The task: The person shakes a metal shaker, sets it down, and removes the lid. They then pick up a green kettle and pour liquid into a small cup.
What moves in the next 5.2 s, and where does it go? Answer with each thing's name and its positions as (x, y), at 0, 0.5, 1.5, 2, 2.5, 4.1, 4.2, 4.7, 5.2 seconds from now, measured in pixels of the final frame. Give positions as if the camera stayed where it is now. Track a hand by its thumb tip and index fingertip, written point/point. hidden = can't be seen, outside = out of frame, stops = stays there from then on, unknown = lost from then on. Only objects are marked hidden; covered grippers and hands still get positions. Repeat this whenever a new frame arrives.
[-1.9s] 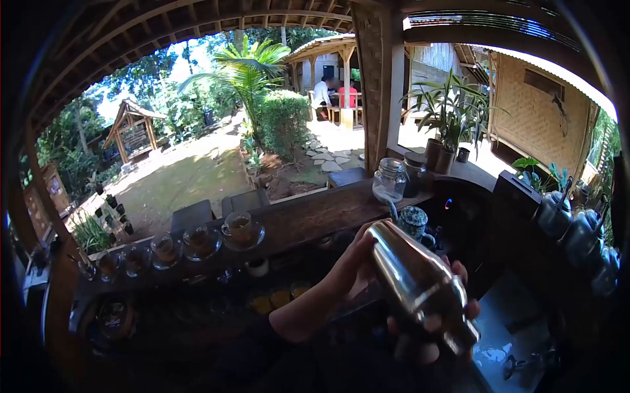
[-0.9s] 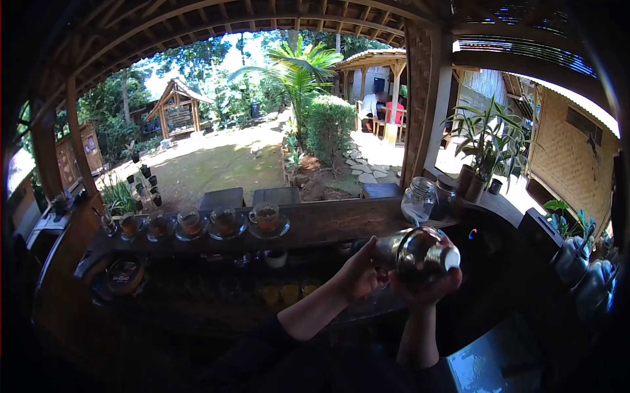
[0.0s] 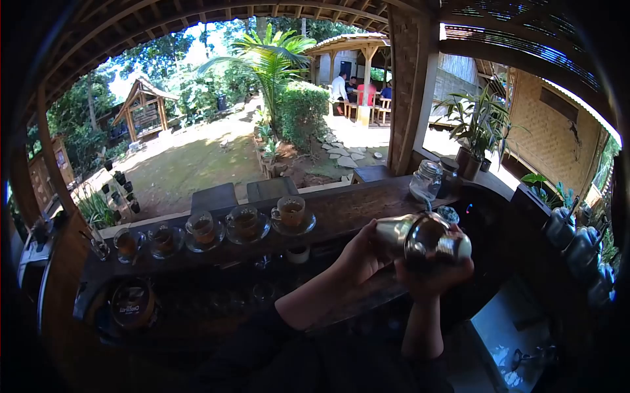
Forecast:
metal cocktail shaker: (421, 239) (438, 237) (497, 243) (518, 249) (494, 278) (478, 233) (486, 242) (506, 256) (502, 274)
left hand: (375, 219)/(398, 223) (389, 221)/(406, 224) (455, 217)/(459, 216) (478, 213)/(479, 209) (455, 221)/(463, 213) (435, 224)/(440, 220) (445, 224)/(447, 219) (468, 224)/(466, 214) (467, 230)/(469, 211)
right hand: (395, 260)/(464, 256) (421, 257)/(492, 245) (487, 259)/(535, 251) (519, 273)/(542, 240) (515, 317)/(527, 257) (471, 267)/(520, 252) (478, 267)/(522, 250) (493, 273)/(537, 252) (518, 295)/(510, 252)

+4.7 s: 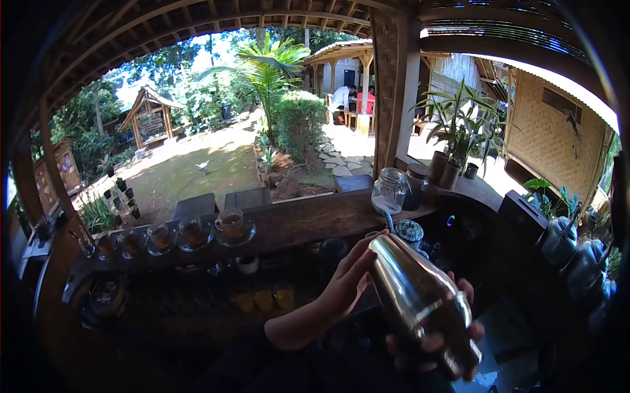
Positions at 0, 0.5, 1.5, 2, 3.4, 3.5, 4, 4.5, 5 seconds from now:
metal cocktail shaker: (423, 301) (390, 331) (192, 340) (113, 311) (134, 329) (145, 349) (166, 329) (124, 304) (104, 290)
left hand: (368, 249)/(382, 235) (321, 261)/(350, 234) (173, 255)/(211, 237) (113, 269)/(127, 257) (128, 290)/(145, 283) (109, 317)/(129, 284) (136, 287)/(165, 271) (122, 275)/(142, 263) (109, 276)/(119, 263)
right hand: (389, 323)/(472, 305) (413, 368)/(437, 294) (195, 320)/(205, 352) (131, 349)/(104, 366) (148, 359)/(130, 380) (180, 387)/outside (190, 356)/(177, 376) (134, 329)/(117, 347) (114, 312)/(87, 300)

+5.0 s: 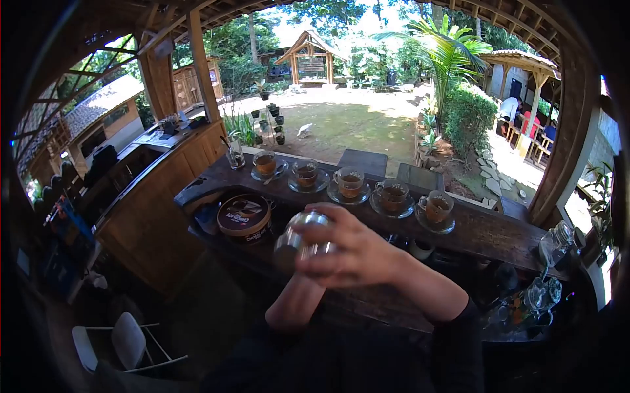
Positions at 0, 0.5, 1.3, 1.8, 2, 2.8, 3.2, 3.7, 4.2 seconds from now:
metal cocktail shaker: (305, 243) (339, 254) (418, 348) (448, 342) (444, 330) (355, 236) (339, 212) (367, 226) (436, 295)
left hand: (308, 222)/(329, 210) (308, 233)/(341, 234) (396, 281)/(430, 287) (418, 306)/(449, 288) (425, 300)/(444, 281) (324, 227)/(361, 227) (318, 194)/(359, 203) (339, 209)/(368, 201) (399, 288)/(441, 264)
right hand: (316, 279)/(296, 265) (346, 300)/(340, 290) (430, 385)/outside (451, 370)/outside (452, 364)/(470, 380) (353, 279)/(351, 267) (339, 257)/(333, 244) (366, 271)/(374, 245) (422, 332)/(443, 346)

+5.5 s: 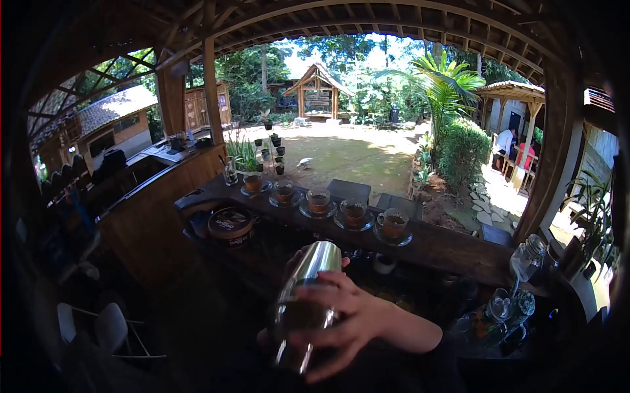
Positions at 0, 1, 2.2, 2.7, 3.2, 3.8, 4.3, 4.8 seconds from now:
metal cocktail shaker: (307, 303) (236, 219) (333, 330) (327, 322) (263, 254) (240, 228) (265, 238) (294, 271)
right hand: (311, 341)/(302, 350) (240, 250)/(222, 237) (347, 369)/(341, 386) (338, 361)/(336, 380) (272, 286)/(251, 269) (241, 259)/(221, 247) (261, 267)/(245, 250) (295, 310)/(280, 308)

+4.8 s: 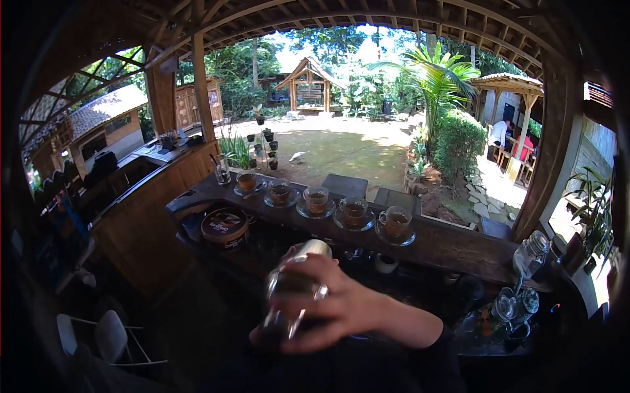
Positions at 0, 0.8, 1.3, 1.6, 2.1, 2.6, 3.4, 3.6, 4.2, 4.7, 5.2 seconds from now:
metal cocktail shaker: (297, 288) (363, 310) (305, 292) (254, 295) (244, 252) (260, 246) (340, 348) (351, 288) (294, 272) (270, 258) (409, 289)
left hand: (274, 249)/(301, 240) (340, 290)/(372, 307) (262, 291)/(305, 266) (238, 246)/(274, 235) (226, 223)/(259, 220) (254, 227)/(285, 230) (301, 290)/(343, 271) (315, 291)/(351, 273) (256, 260)/(302, 241) (255, 225)/(292, 226) (379, 256)/(396, 256)
right hand: (303, 334)/(287, 339) (369, 345)/(376, 342) (309, 330)/(299, 339) (263, 336)/(239, 352) (238, 286)/(218, 282) (261, 280)/(236, 260) outside (357, 330)/(351, 316) (300, 314)/(283, 306) (265, 298)/(243, 296) (386, 321)/(433, 317)

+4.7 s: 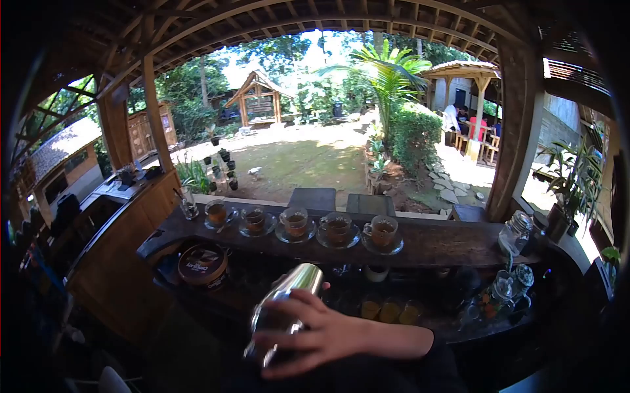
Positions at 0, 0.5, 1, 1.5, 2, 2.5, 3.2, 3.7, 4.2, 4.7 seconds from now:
metal cocktail shaker: (283, 312) (432, 306) (566, 336) hidden (568, 353) (530, 361) (444, 311) (448, 303) (504, 335) (559, 335)
left hand: (254, 277)/(296, 269) (389, 278)/(404, 273) (545, 306)/(550, 291) (573, 318)/(573, 300) (562, 313)/(565, 294) (501, 318)/(517, 280) (407, 287)/(423, 277) (410, 272)/(427, 268) (471, 294)/(483, 279) (539, 288)/(542, 277)
right hand: (290, 354)/(272, 364) (422, 342)/(474, 331) unknown

